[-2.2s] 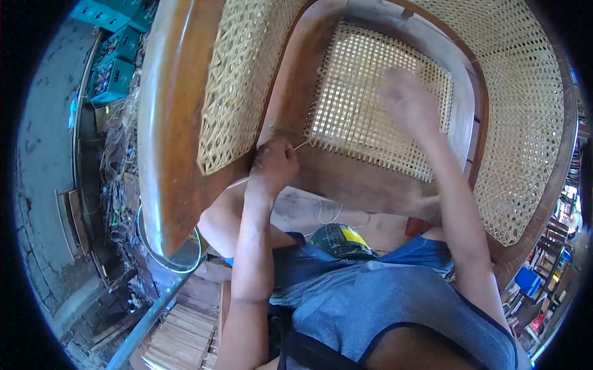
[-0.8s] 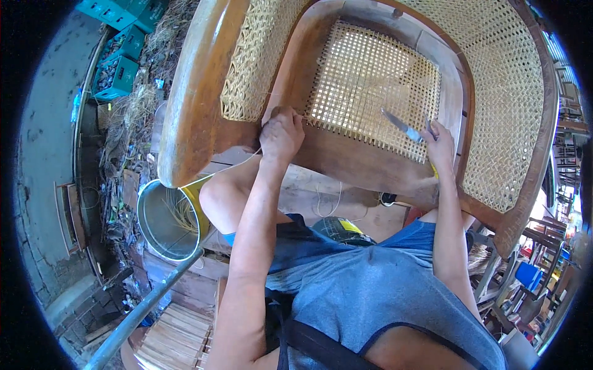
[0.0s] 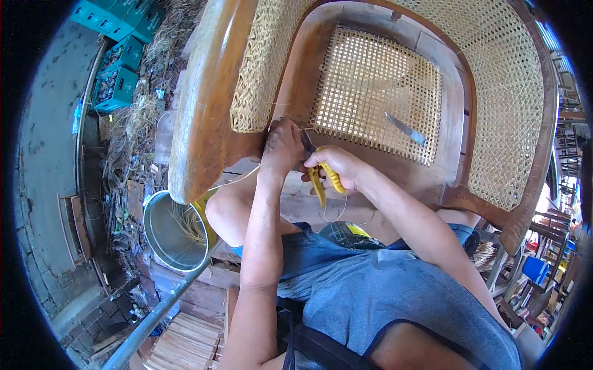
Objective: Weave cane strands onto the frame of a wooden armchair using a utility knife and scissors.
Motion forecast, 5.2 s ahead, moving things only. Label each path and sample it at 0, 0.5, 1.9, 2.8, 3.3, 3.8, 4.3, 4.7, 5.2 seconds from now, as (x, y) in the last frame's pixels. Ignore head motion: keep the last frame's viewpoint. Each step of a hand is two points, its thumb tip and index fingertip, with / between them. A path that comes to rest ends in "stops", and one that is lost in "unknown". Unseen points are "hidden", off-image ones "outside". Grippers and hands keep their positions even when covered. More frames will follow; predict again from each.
yellow-handled scissors: (318, 168) (330, 162) (371, 167) stops
utility knife with light blue handle: (406, 129) (406, 129) (324, 121) (330, 119) (321, 120) (320, 115) (329, 115) (335, 116) (325, 117)
long thin cane strand: (305, 129) (305, 130) (307, 130) (307, 120) (313, 123) (316, 118) (348, 95) (316, 116) (312, 115)
left hand: (295, 127)/(293, 128) (294, 123)/(294, 123) (294, 134)/(290, 127) (304, 121)/(301, 119) (304, 121)/(298, 118) (311, 124)/(309, 120) (333, 107)/(334, 102) (315, 113)/(311, 116) (311, 114)/(307, 115)
right hand: (306, 162)/(304, 165) (327, 169)/(331, 164) (328, 132)/(327, 125) (340, 121)/(336, 117) (333, 118)/(332, 115) (331, 114)/(332, 109) (376, 87)/(390, 83) (341, 115)/(345, 114) (338, 116)/(338, 113)

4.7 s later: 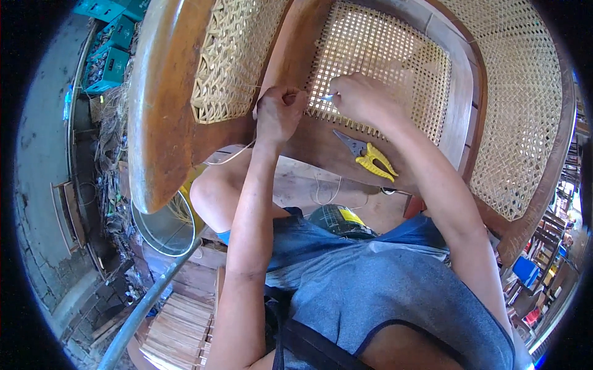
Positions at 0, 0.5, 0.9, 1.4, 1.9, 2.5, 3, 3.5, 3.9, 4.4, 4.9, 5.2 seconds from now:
utility knife with light blue handle: (329, 97) (317, 98) (321, 97) (325, 96) (329, 96) (326, 94) (346, 97) (367, 101) (384, 106) (433, 68) (460, 47) (449, 70)
long thin cane strand: (307, 96) (303, 95) (316, 97) (350, 79) (314, 94) (316, 93) (324, 92) (326, 98) (326, 92) (296, 109) (300, 110) (358, 80)
left hand: (306, 93)/(301, 96) (302, 94)/(298, 95) (309, 98)/(307, 98) (324, 90)/(324, 86) (313, 91)/(305, 94) (311, 89)/(305, 92) (320, 93)/(316, 88) (309, 99)/(306, 98) (291, 111)/(285, 110) (285, 111)/(283, 112) (288, 118)/(287, 118) (282, 123)/(281, 120)
right hand: (336, 96)/(340, 95) (332, 98)/(332, 94) (330, 91)/(339, 85) (381, 70)/(402, 74) (344, 96)/(347, 94) (339, 94)/(340, 94) (336, 86)/(338, 83) (364, 84)/(373, 86) (358, 69)/(353, 82) (354, 80)/(361, 77) (446, 41)/(446, 47) (438, 48)/(441, 51)

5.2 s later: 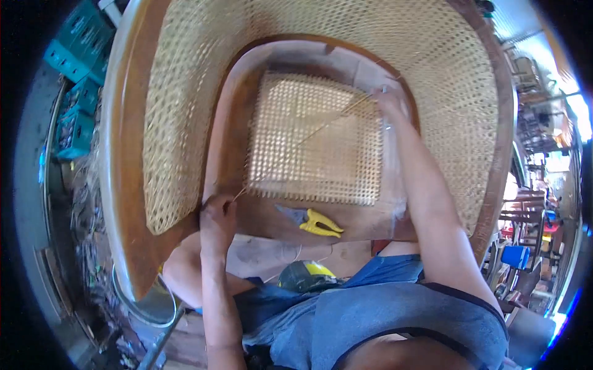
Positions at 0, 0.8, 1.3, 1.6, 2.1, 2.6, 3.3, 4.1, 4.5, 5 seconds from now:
utility knife with light blue handle: (385, 109) (361, 175) stops
long thin cane strand: (296, 146) (242, 185) (237, 180) (236, 186) (233, 185) (237, 185) (241, 188) (245, 182) stops
left hand: (233, 201)/(232, 198) (231, 181)/(231, 176) (231, 191)/(230, 176) (231, 190)/(231, 182) (231, 195)/(229, 186) (238, 193)/(232, 185) (237, 195)/(233, 190) (243, 186)/(241, 183) (245, 188)/(243, 186) (248, 190)/(245, 193)
right hand: (373, 90)/(376, 92) (313, 172)/(310, 159) (252, 193)/(246, 184) (255, 195)/(248, 188) (249, 195)/(241, 187) (255, 194)/(245, 187) (257, 188)/(249, 180) stops

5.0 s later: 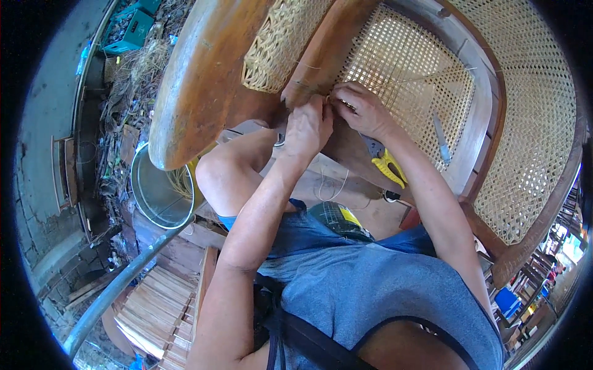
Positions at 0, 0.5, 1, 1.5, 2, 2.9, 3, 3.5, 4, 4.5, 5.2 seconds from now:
left hand: (328, 106)/(322, 107) (325, 108)/(320, 108) (325, 108)/(319, 107) (325, 105)/(322, 102) (325, 105)/(321, 102) (324, 105)/(321, 101) (325, 105)/(323, 100) (322, 101)/(323, 96) (322, 100)/(318, 100) stops
right hand: (339, 105)/(336, 95) (339, 105)/(334, 95) (339, 103)/(335, 96) (361, 90)/(361, 85) (366, 87)/(360, 75) (384, 85)/(374, 73) (387, 84)/(378, 73) (386, 82)/(377, 72) (391, 80)/(384, 72) (376, 74)/(380, 73) (381, 81)/(370, 71)

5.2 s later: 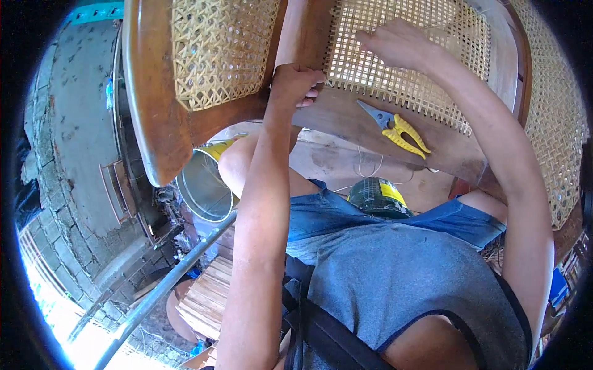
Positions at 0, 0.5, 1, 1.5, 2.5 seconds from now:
left hand: (324, 75)/(317, 77) (318, 83)/(315, 78) (315, 74)/(316, 74) (306, 77)/(305, 74) (324, 75)/(319, 73)
right hand: (376, 44)/(363, 36) (371, 44)/(374, 40) (361, 37)/(358, 28) (327, 73)/(327, 66) (373, 53)/(371, 47)

